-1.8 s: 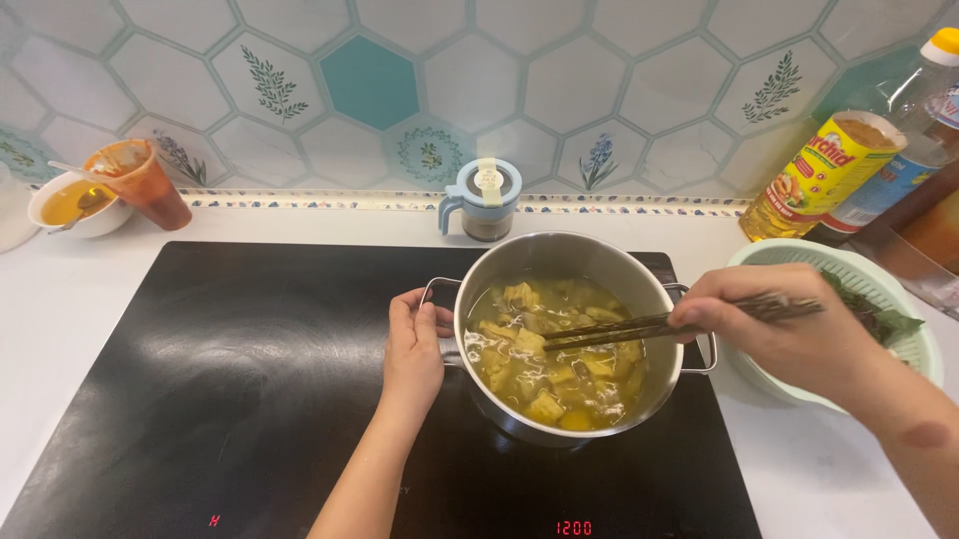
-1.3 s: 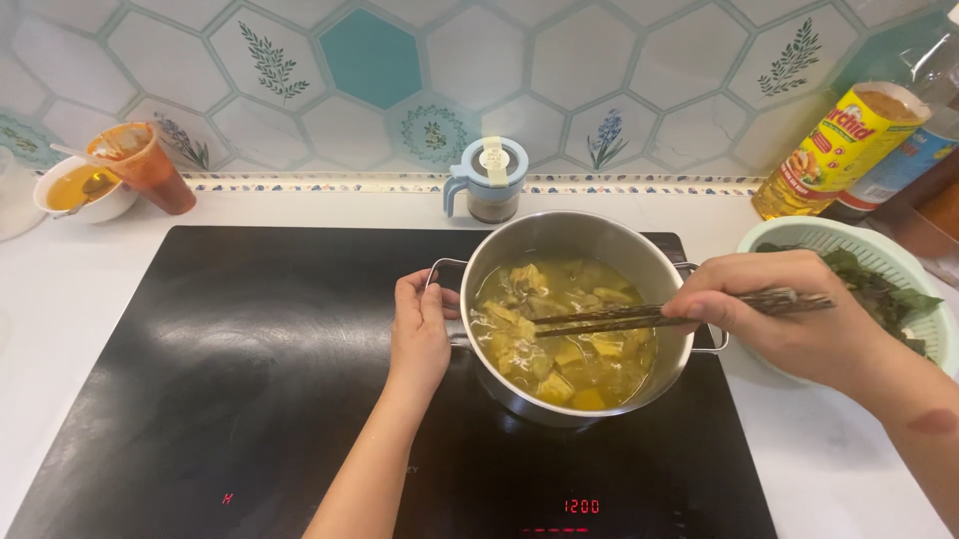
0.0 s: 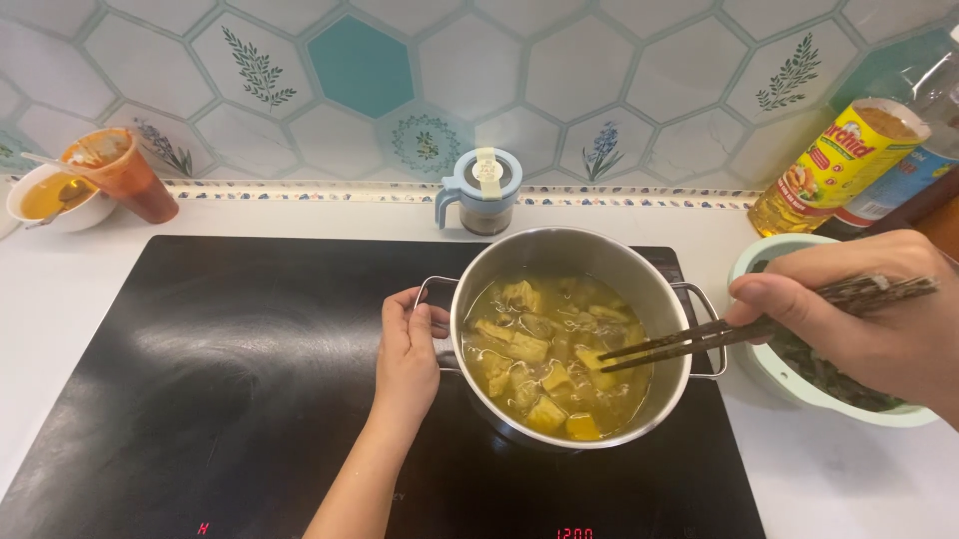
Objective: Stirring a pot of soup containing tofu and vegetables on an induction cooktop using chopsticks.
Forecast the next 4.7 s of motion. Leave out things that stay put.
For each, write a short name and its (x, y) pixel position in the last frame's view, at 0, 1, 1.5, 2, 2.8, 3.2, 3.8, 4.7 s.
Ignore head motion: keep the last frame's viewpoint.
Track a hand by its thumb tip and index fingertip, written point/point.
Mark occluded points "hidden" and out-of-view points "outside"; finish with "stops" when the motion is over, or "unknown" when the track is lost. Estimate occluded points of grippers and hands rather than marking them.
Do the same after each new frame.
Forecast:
pair of dark wooden chopsticks: (757, 326) (741, 297) (670, 280) (640, 282) (599, 319) (610, 312) (628, 315) (679, 337)
right hand: (745, 290)/(739, 313) (717, 279)/(721, 282) (651, 270)/(671, 270) (626, 279)/(632, 270) (593, 343)/(587, 329) (605, 329)/(598, 318) (635, 330)/(627, 317) (666, 277)/(673, 315)

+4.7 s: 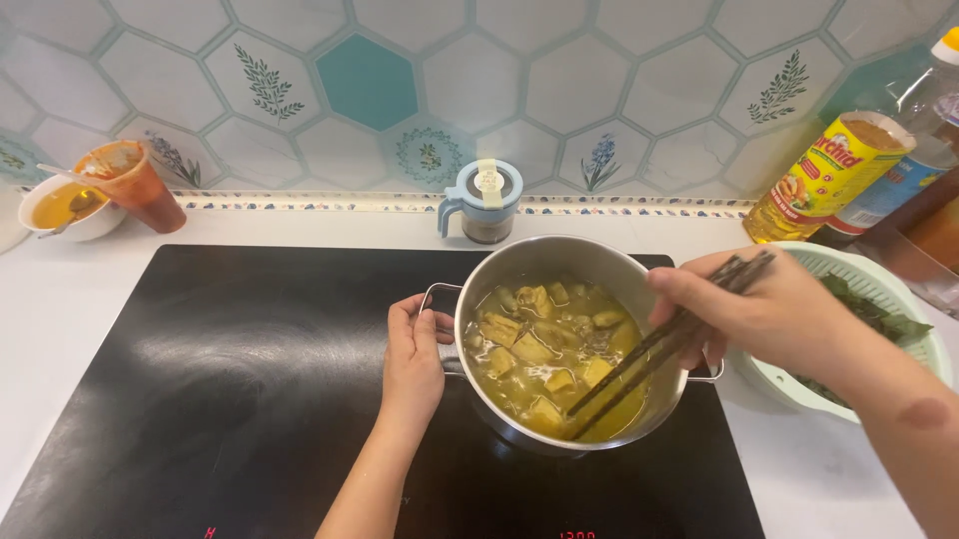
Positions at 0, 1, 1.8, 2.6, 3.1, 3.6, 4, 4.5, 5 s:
pair of dark wooden chopsticks: (674, 338) (610, 345) (691, 261) (642, 321) (603, 299) (597, 295) (690, 268) (681, 268) (688, 273)
right hand: (661, 280)/(668, 317) (587, 285)/(605, 334) (709, 187)/(693, 237) (652, 288)/(639, 307) (613, 277)/(604, 287) (602, 281)/(595, 284) (686, 208)/(689, 247) (657, 237)/(661, 255) (654, 242)/(670, 250)

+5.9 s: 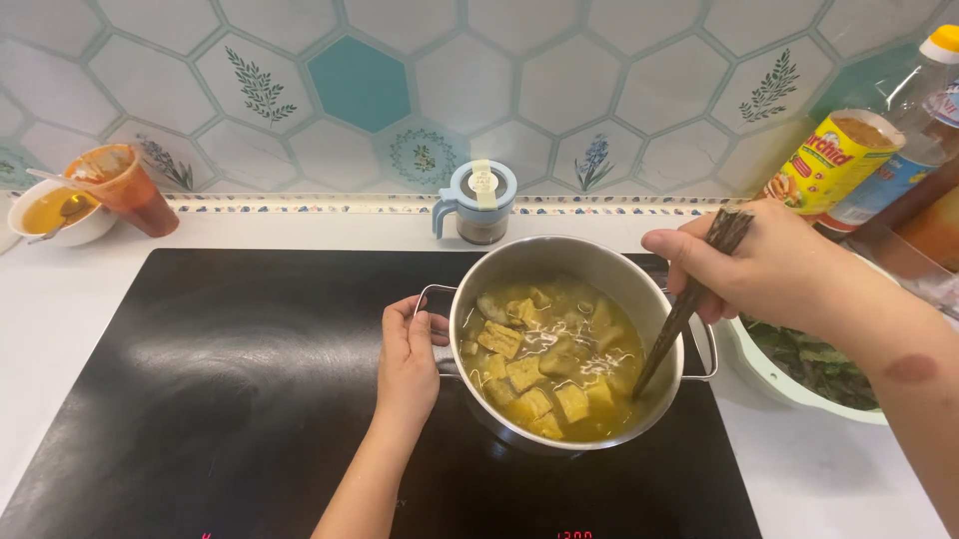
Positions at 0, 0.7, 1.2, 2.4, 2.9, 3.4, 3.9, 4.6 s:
pair of dark wooden chopsticks: (688, 302) (670, 318) (681, 303) (658, 277) (598, 306) (617, 290) (598, 330) (608, 270)
right hand: (646, 239)/(681, 288) (646, 283)/(665, 312) (661, 241)/(680, 265) (650, 261)/(654, 272) (596, 299)/(588, 305) (627, 264)/(611, 273) (581, 322)/(575, 329) (613, 262)/(599, 262)

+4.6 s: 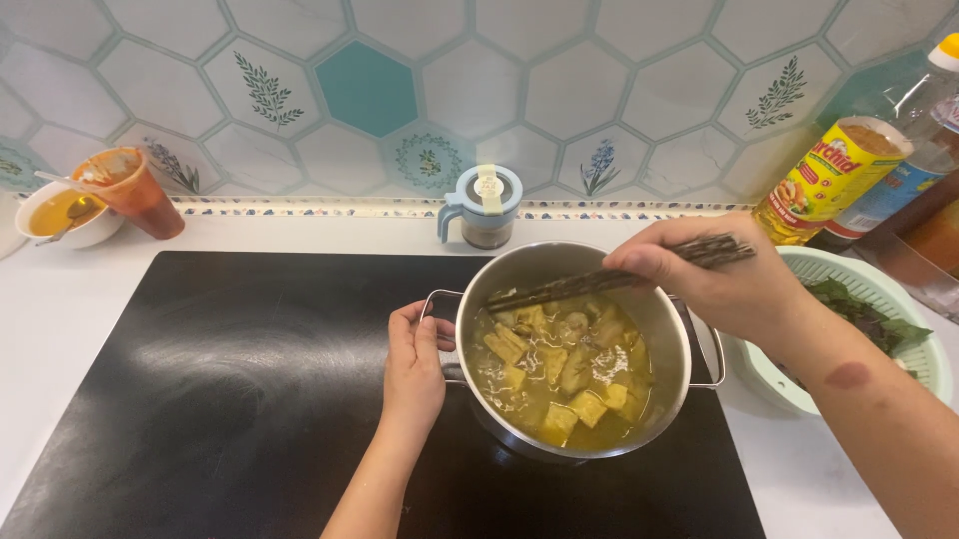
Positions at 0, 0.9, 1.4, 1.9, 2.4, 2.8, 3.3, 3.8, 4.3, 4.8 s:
pair of dark wooden chopsticks: (617, 279) (594, 309) (654, 306) (645, 305) (647, 317) (663, 294) (660, 348) (656, 354) (654, 315) (636, 330)
stainless steel soup pot: (574, 352) (572, 352) (567, 342) (555, 333) (543, 328) (554, 329) (573, 349) stops
left hand: (429, 320)/(433, 310) (427, 321)/(433, 310) (429, 318)/(431, 308) (424, 315)/(427, 306) (411, 292)/(417, 285) (415, 301)/(421, 293) (431, 324)/(435, 313) stops
right hand: (623, 270)/(609, 270) (596, 321)/(594, 309) (647, 315)/(651, 302) (634, 306)/(639, 300) (619, 311)/(636, 309) (664, 278)/(661, 276) (685, 325)/(675, 324) (693, 333)/(677, 331) (675, 310)/(661, 304) (660, 328)/(647, 320)

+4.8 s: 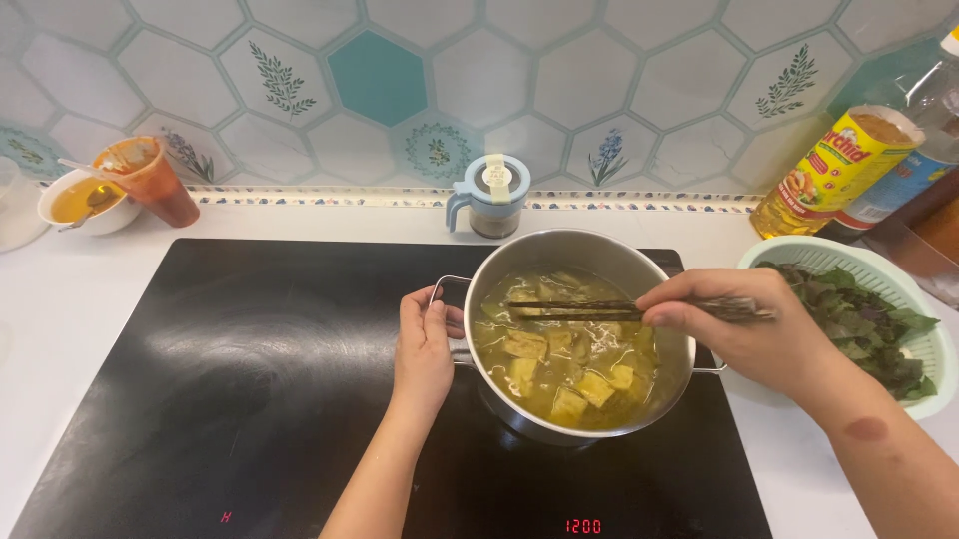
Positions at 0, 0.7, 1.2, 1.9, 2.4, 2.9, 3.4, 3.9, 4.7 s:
pair of dark wooden chopsticks: (640, 310) (668, 313) (717, 329) (691, 321) (660, 290) (676, 290) (686, 298) (703, 308) (759, 264)
right hand: (664, 307)/(651, 300) (692, 316)/(678, 308) (737, 304)/(719, 321) (708, 297)/(693, 308) (671, 288)/(663, 280) (676, 293)/(671, 291) (661, 301)/(675, 291) (660, 288)/(686, 294) (754, 223)/(753, 240)

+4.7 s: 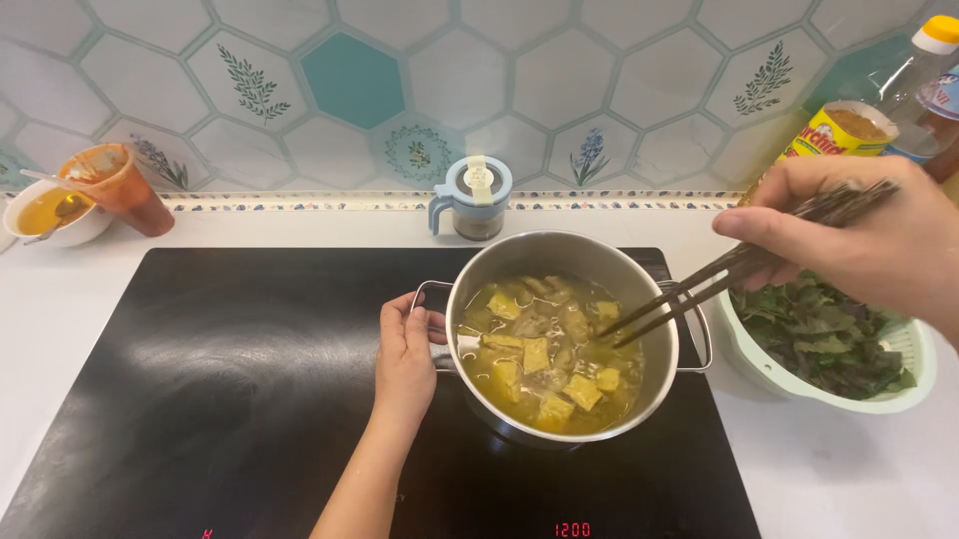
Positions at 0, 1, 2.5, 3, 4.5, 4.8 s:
pair of dark wooden chopsticks: (742, 262) (627, 334) (644, 329) (658, 329) (676, 306) (679, 314)
right hand: (736, 221)/(735, 238) (628, 281)/(625, 304) (658, 291)/(639, 310) (693, 299)/(666, 315) (695, 306)/(683, 297) (690, 310)/(683, 304)

